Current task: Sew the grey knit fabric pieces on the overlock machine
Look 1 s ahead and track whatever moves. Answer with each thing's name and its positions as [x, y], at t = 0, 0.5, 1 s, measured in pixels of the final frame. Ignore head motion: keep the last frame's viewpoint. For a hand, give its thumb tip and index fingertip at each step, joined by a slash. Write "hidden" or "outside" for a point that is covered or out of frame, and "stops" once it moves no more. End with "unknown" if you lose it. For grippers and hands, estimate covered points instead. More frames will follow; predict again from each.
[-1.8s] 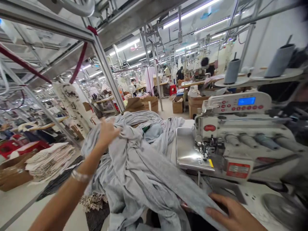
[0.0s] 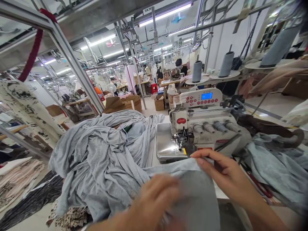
grey knit fabric garment: [149, 183] [159, 168] [154, 189]
left hand: [178, 194]/[182, 170] [128, 146]/[123, 148] [131, 178]/[122, 174]

